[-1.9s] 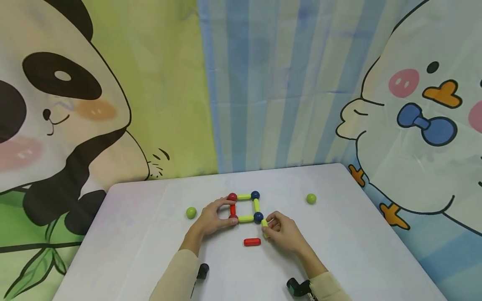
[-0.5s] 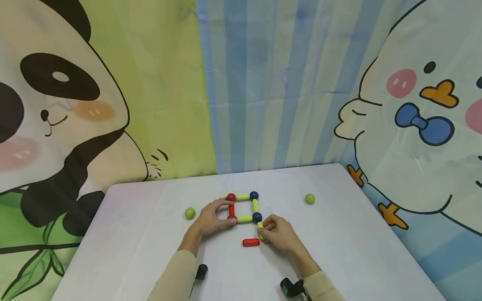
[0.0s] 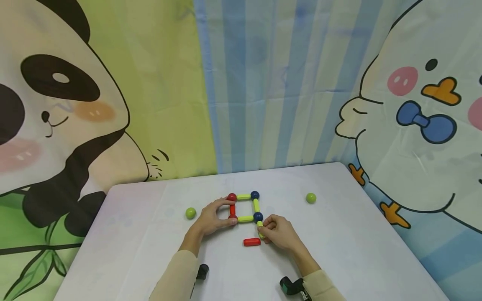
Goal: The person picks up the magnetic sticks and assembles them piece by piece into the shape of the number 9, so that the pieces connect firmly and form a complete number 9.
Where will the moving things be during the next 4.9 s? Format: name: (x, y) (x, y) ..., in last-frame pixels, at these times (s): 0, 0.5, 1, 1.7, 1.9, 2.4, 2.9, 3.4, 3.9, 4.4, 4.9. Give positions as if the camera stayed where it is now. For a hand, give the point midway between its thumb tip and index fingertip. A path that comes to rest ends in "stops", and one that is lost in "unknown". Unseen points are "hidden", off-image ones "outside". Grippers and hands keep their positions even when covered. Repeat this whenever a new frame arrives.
left hand: (234, 213) (234, 213) (233, 212) (234, 212) (233, 212) (234, 211) (234, 209) (235, 210) (241, 214) (254, 224) (262, 232)
right hand: (259, 229) (258, 229) (257, 229) (258, 227) (258, 223) (255, 214) (255, 213) (256, 211) (279, 201) (299, 197) (306, 202)

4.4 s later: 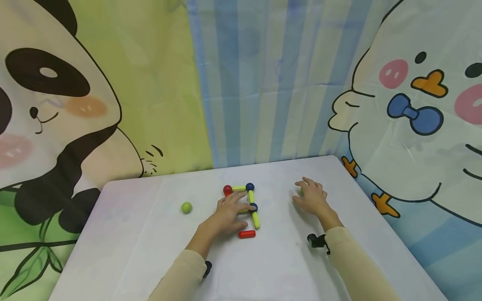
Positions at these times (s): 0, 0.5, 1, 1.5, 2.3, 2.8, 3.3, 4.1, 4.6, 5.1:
green magnetic ball: (305, 192) (305, 193) (301, 200) (297, 206) (283, 217) (273, 224) (268, 226) (260, 226) stops
left hand: (250, 218) (257, 226) (255, 225) (255, 224) (256, 223) (257, 220) (257, 219) (257, 217) (254, 208) (239, 205)
right hand: (293, 190) (300, 195) (297, 202) (293, 207) (280, 219) (270, 225) (265, 228) (258, 227) (257, 225) (255, 224)

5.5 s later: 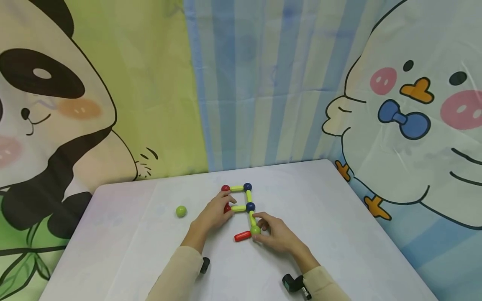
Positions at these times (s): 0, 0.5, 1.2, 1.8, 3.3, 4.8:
left hand: (233, 208) (238, 213) (245, 236) (244, 236) (242, 240) (243, 236)

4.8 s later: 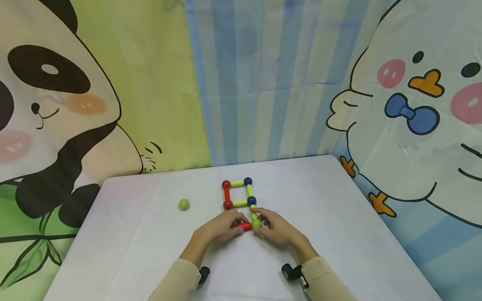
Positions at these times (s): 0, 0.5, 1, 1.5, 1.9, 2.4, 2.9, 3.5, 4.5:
green magnetic ball: (184, 204) (184, 204) (184, 204) (184, 204) (184, 204) (185, 204) (187, 206) (205, 221) (219, 227)
left hand: (244, 230) (243, 229) (229, 216) (206, 199) (190, 198) (187, 201) (189, 205) (207, 222) (220, 228)
right hand: (250, 221) (249, 221) (242, 227) (242, 231) (241, 231) stops

